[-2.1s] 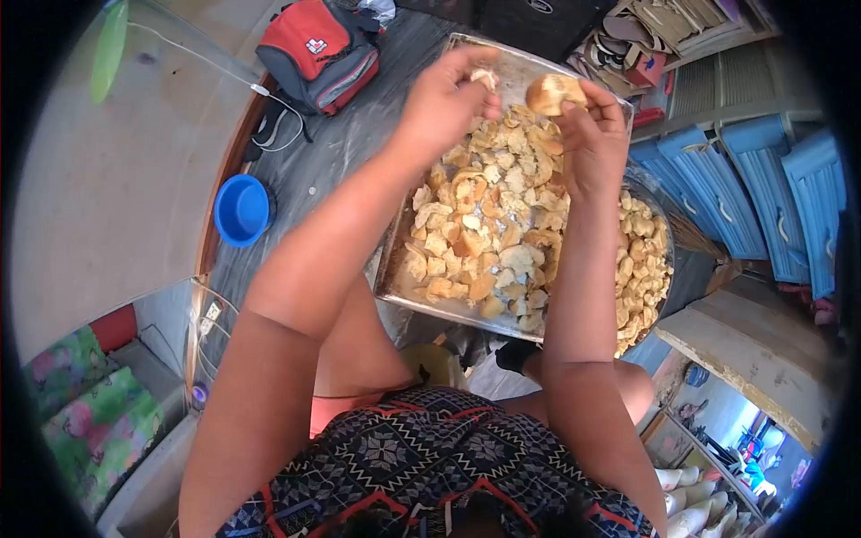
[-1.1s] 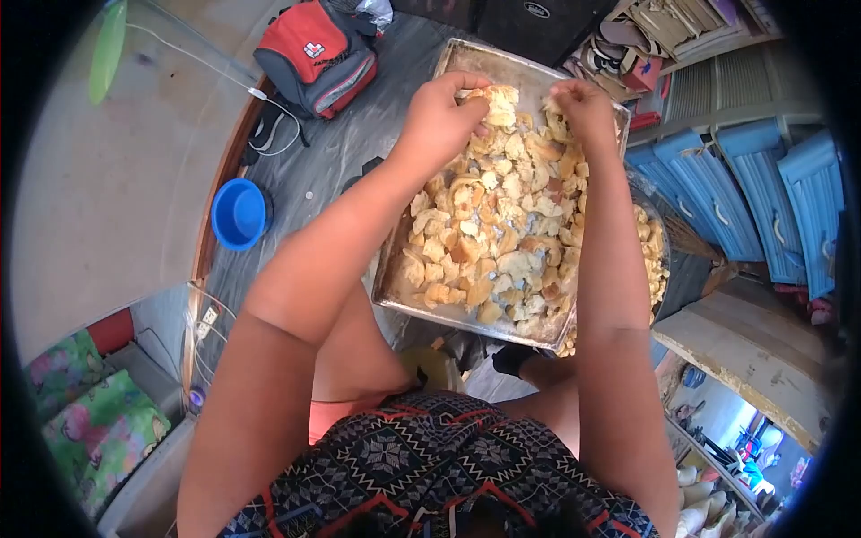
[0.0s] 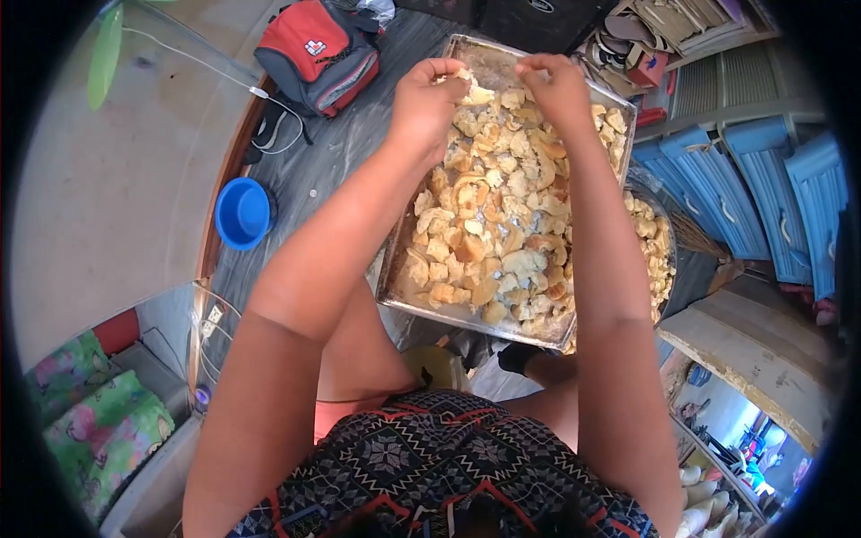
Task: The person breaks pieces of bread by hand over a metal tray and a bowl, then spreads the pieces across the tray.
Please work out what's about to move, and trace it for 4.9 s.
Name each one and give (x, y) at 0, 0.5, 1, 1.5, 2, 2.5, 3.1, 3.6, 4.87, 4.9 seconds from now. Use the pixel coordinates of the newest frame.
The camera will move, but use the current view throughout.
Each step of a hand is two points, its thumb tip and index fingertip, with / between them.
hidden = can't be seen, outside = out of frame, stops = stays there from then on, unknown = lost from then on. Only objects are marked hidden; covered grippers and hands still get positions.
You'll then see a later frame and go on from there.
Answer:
golden-crusted bread chunk: (472, 91) (473, 86) (447, 107) hidden hidden hidden hidden hidden hidden hidden
tan bread piece: hidden hidden hidden hidden hidden hidden hidden (556, 242) (501, 189) (500, 189)
left hand: (464, 81)/(462, 69) (457, 71)/(451, 62) (449, 85)/(460, 90) (454, 78)/(463, 100) (500, 121)/(481, 97) (561, 309)/(585, 288) (560, 307)/(578, 294) (565, 256)/(567, 221) (504, 183)/(505, 164) (505, 182)/(506, 163)
right hand: (518, 71)/(527, 64) (484, 90)/(482, 73) (472, 101)/(471, 85) (477, 115)/(469, 99) (633, 233)/(633, 234) (590, 274)/(614, 271) (605, 275)/(609, 273) (587, 243)/(601, 223) (505, 194)/(514, 185) (507, 194)/(516, 184)

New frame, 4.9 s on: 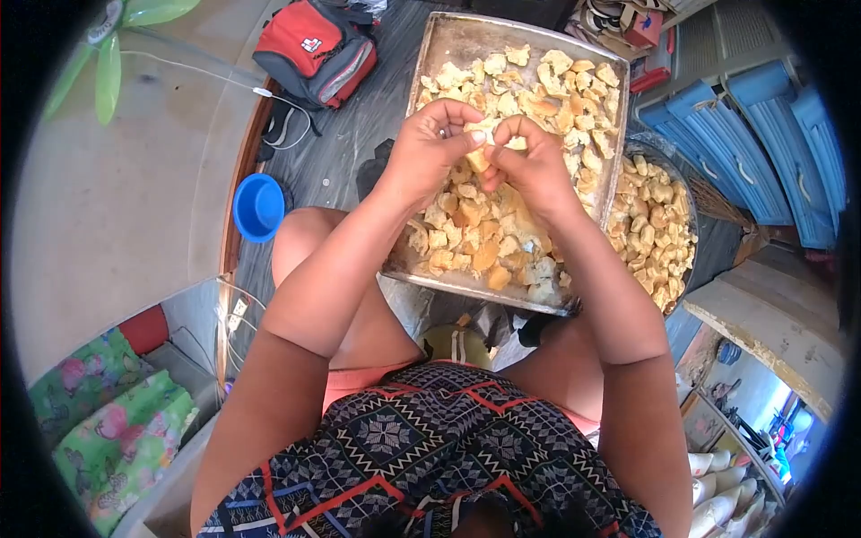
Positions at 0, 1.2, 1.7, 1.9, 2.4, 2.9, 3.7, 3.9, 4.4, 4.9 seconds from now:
tan bread piece: (479, 145) (439, 204) (442, 202) (443, 201) (427, 211) (405, 157) hidden hidden hidden hidden
small torn bread piece: hidden hidden hidden hidden hidden hidden (465, 232) (450, 244) (436, 224) (437, 268)
left hand: (481, 137)/(481, 119) (406, 234)/(399, 216) (398, 215)/(394, 205) (397, 218)/(392, 205) (420, 215)/(419, 205) (406, 155)/(394, 147) (470, 217)/(469, 207) (447, 238)/(446, 227) (430, 223)/(425, 208) (432, 267)/(434, 259)
right hand: (487, 150)/(497, 139) (435, 214)/(423, 193) (451, 214)/(429, 191) (449, 216)/(433, 191) (428, 229)/(422, 202) (450, 264)/(435, 254) (469, 241)/(473, 226) (463, 251)/(466, 242) (455, 249)/(456, 239) (468, 265)/(471, 260)

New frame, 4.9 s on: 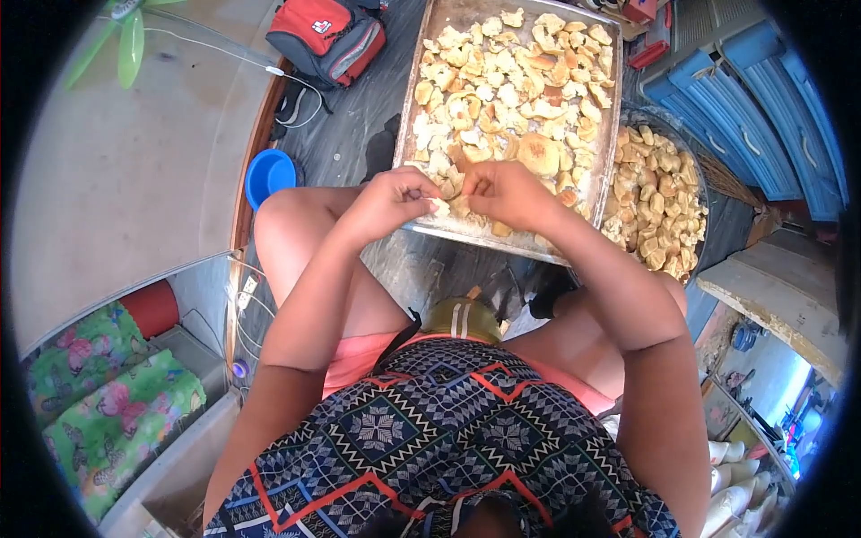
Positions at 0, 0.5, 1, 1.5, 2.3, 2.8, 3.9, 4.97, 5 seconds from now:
round flat bread bun: (538, 153) (551, 134) (565, 113) (599, 105) (611, 101) (614, 97) (523, 114) (521, 99) (521, 99)
left hand: (434, 206)/(436, 199) (444, 218)/(449, 212) (464, 157)/(471, 139) (463, 125)/(460, 105) (526, 140)/(530, 123) (532, 146)/(533, 136) (520, 125)/(532, 99) (520, 103)/(518, 83) (521, 105)/(518, 84)
right hand: (469, 203)/(472, 198) (507, 171)/(509, 152) (559, 135)/(568, 96) (587, 123)/(606, 89) (599, 119)/(618, 85) (603, 117)/(622, 82) (549, 114)/(544, 107) (530, 122)/(533, 100) (525, 127)/(530, 101)

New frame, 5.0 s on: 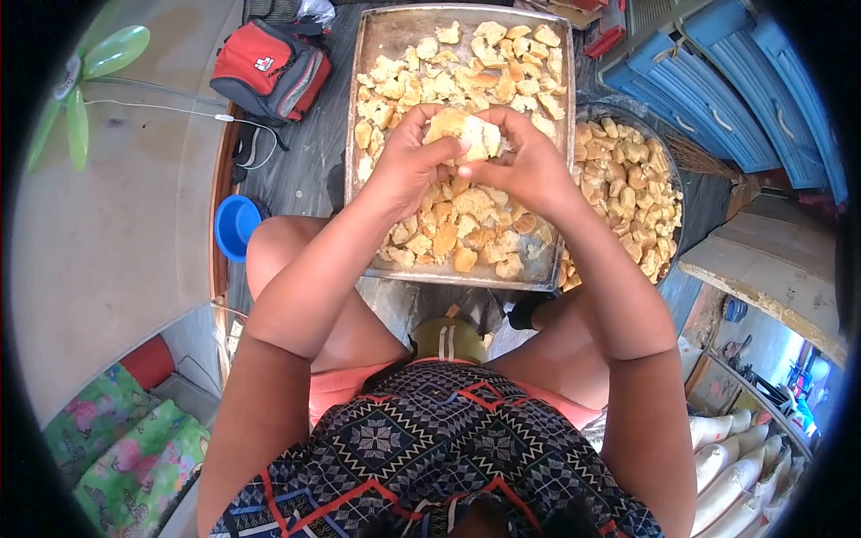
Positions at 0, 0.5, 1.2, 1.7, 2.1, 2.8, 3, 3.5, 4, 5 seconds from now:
round flat bread bun: (460, 134) (455, 133) (415, 116) (432, 124) (472, 145) (450, 130) (470, 135) (521, 188) (465, 173) (506, 193)
left hand: (460, 142)/(456, 116) (461, 143)/(457, 119) (425, 123)/(426, 100) (431, 127)/(438, 99) (467, 151)/(469, 125) (446, 135)/(452, 112) (462, 144)/(471, 119) (500, 185)/(508, 174) (468, 160)/(481, 160) (497, 201)/(502, 186)
right hand: (467, 166)/(472, 133) (477, 148)/(468, 129) (573, 150)/(570, 130) (560, 160)/(563, 144) (475, 162)/(483, 136) (568, 204)/(572, 186) (557, 220)/(559, 205) (518, 199)/(512, 182) (569, 189)/(574, 171) (496, 209)/(504, 183)

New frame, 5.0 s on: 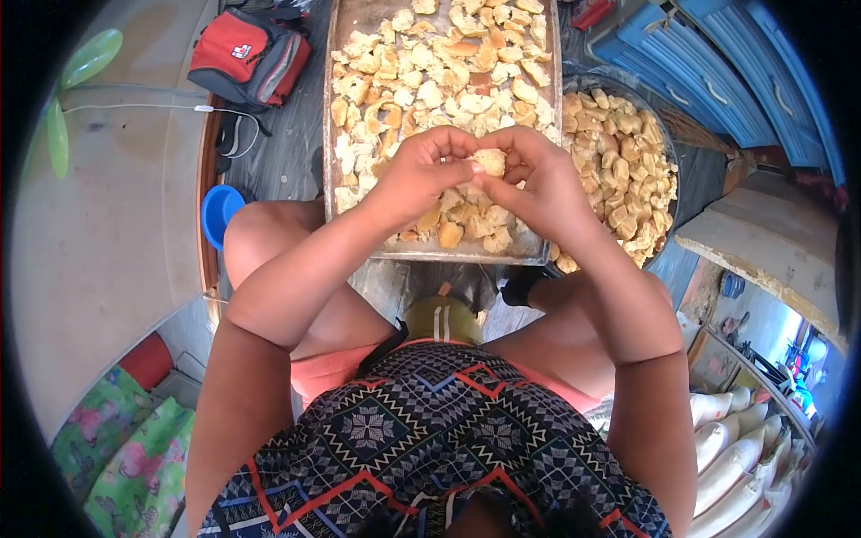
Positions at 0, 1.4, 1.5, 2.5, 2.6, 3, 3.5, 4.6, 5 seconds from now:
round flat bread bun: (488, 163) (464, 140) (472, 145) hidden hidden hidden hidden hidden hidden
small bread chunk: hidden hidden hidden hidden hidden hidden (615, 120) (612, 58) outside
left hand: (480, 172)/(484, 155) (457, 135)/(455, 123) (465, 144)/(463, 132) (463, 155)/(464, 140) (465, 155)/(465, 141) (460, 150)/(460, 138) (439, 137)/(444, 123) (444, 103)/(441, 74) (340, 50)/(336, 37)
right hand: (479, 180)/(486, 152) (521, 230)/(526, 223) (520, 214)/(529, 207) (545, 119)/(552, 112) (539, 111)/(548, 108) (523, 91)/(555, 58) (598, 113)/(618, 105) (590, 58)/(594, 50) (442, 5)/outside

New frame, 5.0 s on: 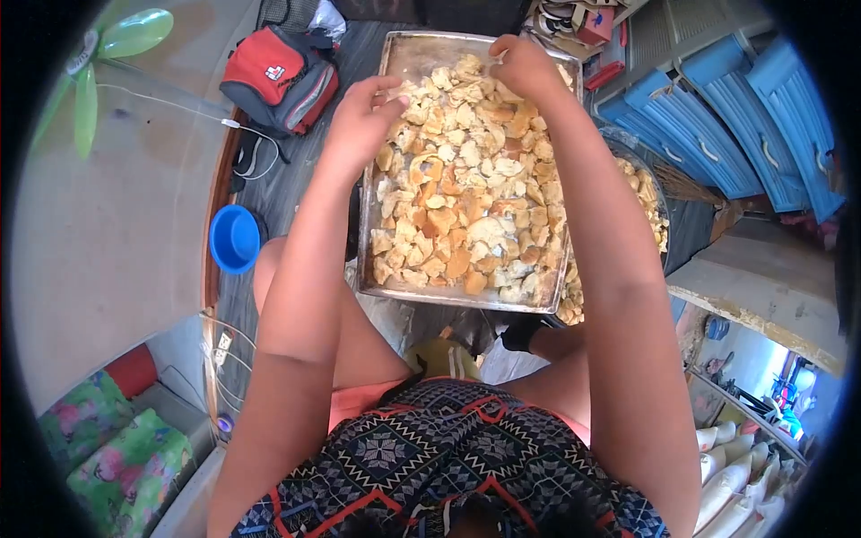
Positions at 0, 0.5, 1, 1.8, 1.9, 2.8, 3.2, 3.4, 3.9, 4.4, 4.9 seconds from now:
pale yellow bread chunk: hidden hidden hidden (630, 199) (640, 161) (398, 94) (398, 95) (407, 91) (400, 97) (389, 87) (383, 81)
left hand: (403, 101)/(396, 86) (415, 111)/(408, 91) (460, 139)/(459, 109) (478, 153)/(485, 133) (478, 158)/(481, 139) (386, 99)/(396, 74) (397, 97)/(397, 75) (400, 97)/(404, 77) (419, 99)/(414, 87) (389, 82)/(387, 71) (385, 78)/(384, 74)
right hand: (489, 70)/(495, 53) (492, 65)/(492, 60) (639, 133)/(643, 132) (623, 199)/(636, 190) (637, 169)/(642, 152) (423, 95)/(414, 74) (437, 74)/(443, 57) (461, 57)/(464, 50) (449, 55)/(449, 51) (432, 59)/(437, 48) (439, 49)/(435, 31)

